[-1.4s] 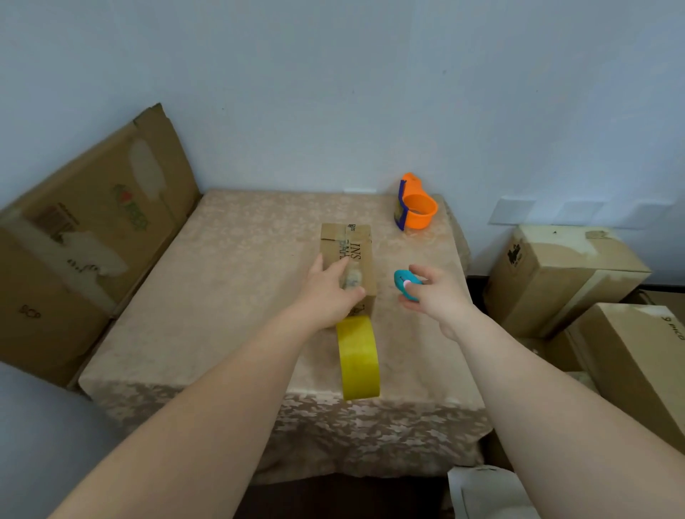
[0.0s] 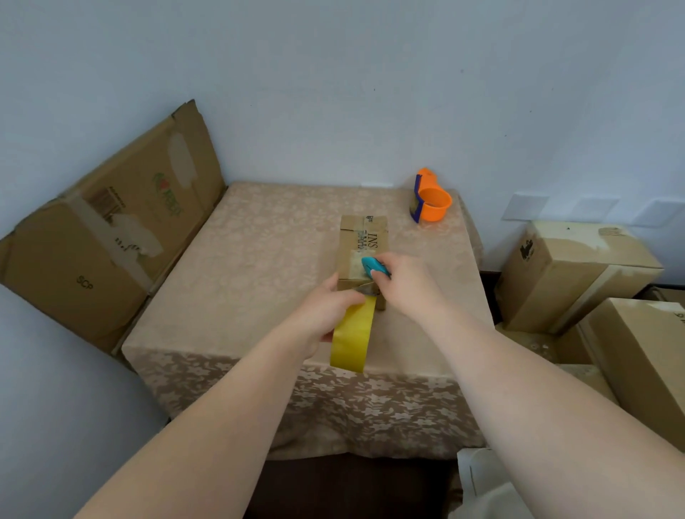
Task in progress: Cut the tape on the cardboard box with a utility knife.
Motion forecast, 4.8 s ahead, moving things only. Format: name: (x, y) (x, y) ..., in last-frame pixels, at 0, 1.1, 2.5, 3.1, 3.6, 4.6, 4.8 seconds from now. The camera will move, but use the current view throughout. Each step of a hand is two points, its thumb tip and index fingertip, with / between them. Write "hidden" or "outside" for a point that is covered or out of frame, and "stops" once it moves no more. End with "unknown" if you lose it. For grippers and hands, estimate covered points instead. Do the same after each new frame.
yellow tape roll: (352, 334) (350, 344) (351, 348) stops
teal utility knife: (375, 268) (385, 265) (364, 288) (353, 291) (349, 292) (355, 286) (354, 286)
left hand: (365, 296)/(361, 271) (370, 298)/(343, 264) (364, 304)/(344, 270) (366, 304)/(346, 271) (366, 302)/(354, 271) (357, 304)/(341, 270) (354, 307)/(338, 274)
right hand: (375, 269)/(371, 257) (388, 262)/(381, 252) (366, 286)/(369, 281) (365, 285)/(354, 276) (358, 278)/(345, 275) (355, 282)/(359, 274) (354, 282)/(359, 275)

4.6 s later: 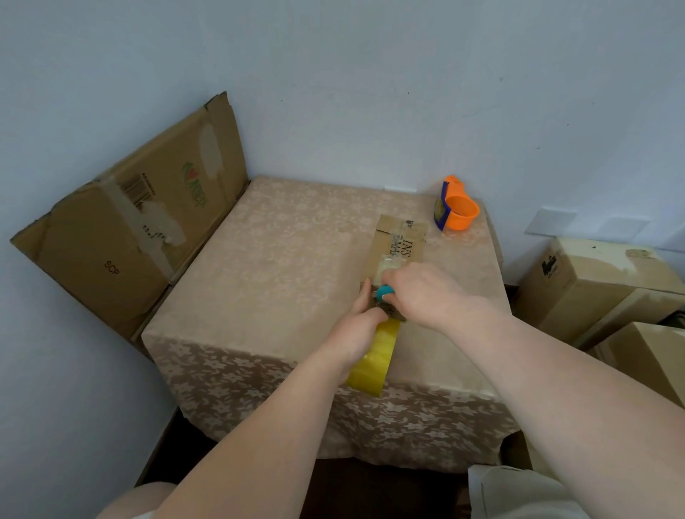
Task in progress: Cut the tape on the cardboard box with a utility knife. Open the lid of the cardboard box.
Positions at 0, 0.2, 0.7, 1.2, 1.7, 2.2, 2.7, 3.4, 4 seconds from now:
yellow tape roll: (374, 356) (372, 359) (371, 360) (371, 357) (372, 356) (374, 354) (376, 353) (376, 357) (325, 330)
teal utility knife: (384, 292) (383, 292) (375, 299) (387, 292) (389, 293) (384, 296) (399, 297) (421, 319) (439, 336)
left hand: (385, 310)/(368, 274) (382, 314)/(364, 278) (385, 317)/(366, 280) (386, 311)/(370, 274) (385, 309)/(370, 273) (386, 310)/(369, 274) (391, 308)/(371, 271) (381, 313)/(375, 291) (340, 299)/(334, 281)
right hand: (382, 288)/(386, 280) (382, 287)/(386, 280) (379, 288)/(375, 280) (385, 288)/(388, 285) (385, 289)/(387, 285) (387, 290)/(378, 281) (401, 291)/(399, 286) (438, 317)/(433, 317) (415, 287)/(413, 266)

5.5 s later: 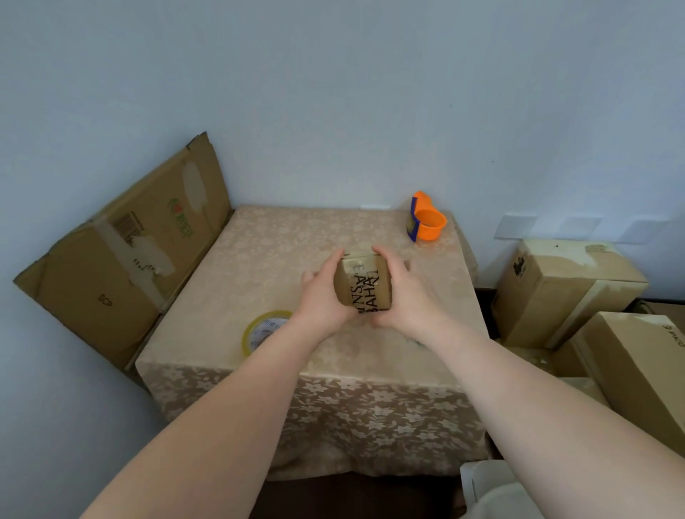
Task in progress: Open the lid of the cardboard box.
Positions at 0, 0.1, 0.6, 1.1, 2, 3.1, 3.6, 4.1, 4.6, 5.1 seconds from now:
small printed cardboard box: (364, 280) (366, 283) (369, 313) (374, 310) (354, 310) (330, 314) (333, 310) (337, 306) (351, 302) (374, 308)
left hand: (359, 309)/(341, 244) (361, 318)/(348, 249) (350, 271)/(353, 282) (372, 274)/(360, 280) (354, 265)/(338, 281) (332, 264)/(315, 284) (344, 274)/(323, 283) (348, 284)/(327, 279) (354, 286)/(345, 275) (372, 292)/(369, 273)
right hand: (368, 319)/(373, 244) (378, 315)/(375, 245) (387, 341)/(376, 278) (390, 340)/(377, 275) (366, 344)/(354, 270) (345, 346)/(333, 280) (353, 338)/(335, 267) (356, 337)/(339, 268) (369, 340)/(356, 269) (384, 352)/(380, 276)

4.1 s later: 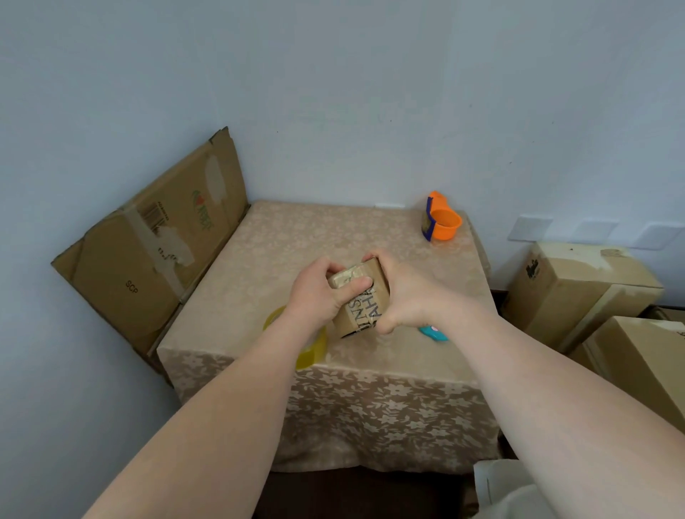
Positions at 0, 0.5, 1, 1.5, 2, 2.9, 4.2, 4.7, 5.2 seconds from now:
small printed cardboard box: (360, 299) (374, 295) (396, 301) (383, 303) (383, 311) (379, 306) (378, 267) (372, 230) (373, 221)
left hand: (371, 278)/(349, 272) (378, 279)/(368, 269) (395, 286)/(391, 268) (375, 285)/(370, 271) (390, 316)/(371, 290) (375, 292)/(368, 293) (379, 261)/(362, 246) (372, 224)/(359, 213) (372, 212)/(357, 199)
right hand: (378, 330)/(361, 261) (391, 333)/(378, 264) (406, 345)/(401, 271) (377, 309)/(390, 287) (382, 319)/(400, 291) (386, 293)/(405, 297) (389, 258)/(390, 260) (382, 221)/(384, 225) (386, 218)/(399, 224)

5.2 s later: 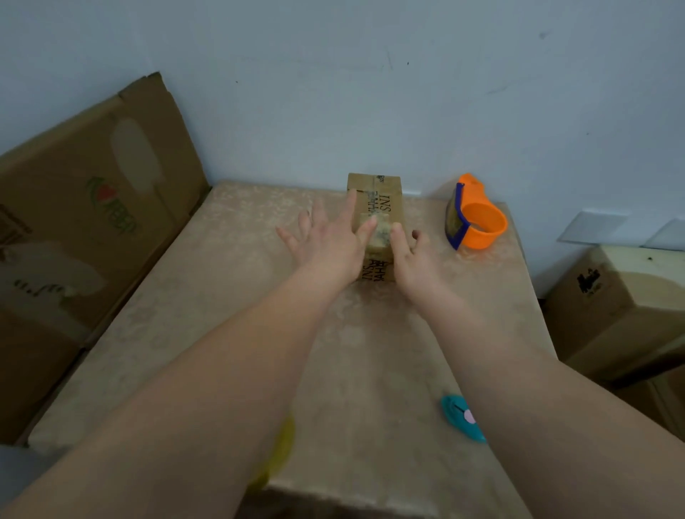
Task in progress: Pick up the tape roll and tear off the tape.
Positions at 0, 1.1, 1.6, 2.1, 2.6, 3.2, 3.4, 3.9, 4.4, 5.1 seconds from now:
yellow tape roll: (275, 449) (334, 396) (320, 395) (325, 385) (328, 376) (345, 393) (333, 381) (324, 387) (329, 434) (329, 437)
left hand: (374, 216)/(352, 190) (307, 348)/(337, 376) (278, 349)/(323, 362) (280, 357)/(310, 357) (318, 386)/(311, 350) (296, 400)/(315, 393) (276, 383)/(290, 396) (295, 388)/(319, 391) (348, 452)/(320, 345) (357, 470)/(324, 356)
right hand: (395, 223)/(413, 228) (357, 356)/(351, 341) (364, 363)/(327, 365) (369, 357)/(343, 348) (365, 361)/(352, 341) (394, 353)/(369, 370) (383, 357)/(351, 357) (366, 369)/(351, 346) (346, 377)/(335, 373) (354, 397)/(342, 404)

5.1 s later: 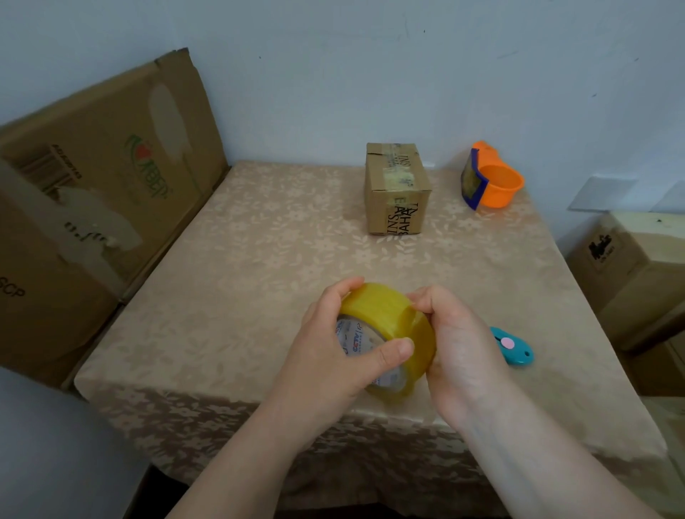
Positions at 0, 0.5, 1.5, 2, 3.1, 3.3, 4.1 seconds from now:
yellow tape roll: (383, 339) (378, 337) (351, 317) (371, 323) (368, 327) (369, 327) (389, 306)
left hand: (418, 352)/(371, 272) (409, 350)/(368, 272) (393, 360)/(332, 253) (414, 383)/(354, 253) (405, 386)/(352, 250) (405, 389)/(355, 252) (348, 315)/(352, 281)
right hand: (403, 306)/(392, 310) (398, 302)/(393, 309) (384, 313)/(369, 287) (364, 318)/(346, 305) (367, 344)/(346, 321) (373, 349)/(352, 328) (369, 333)/(368, 313)

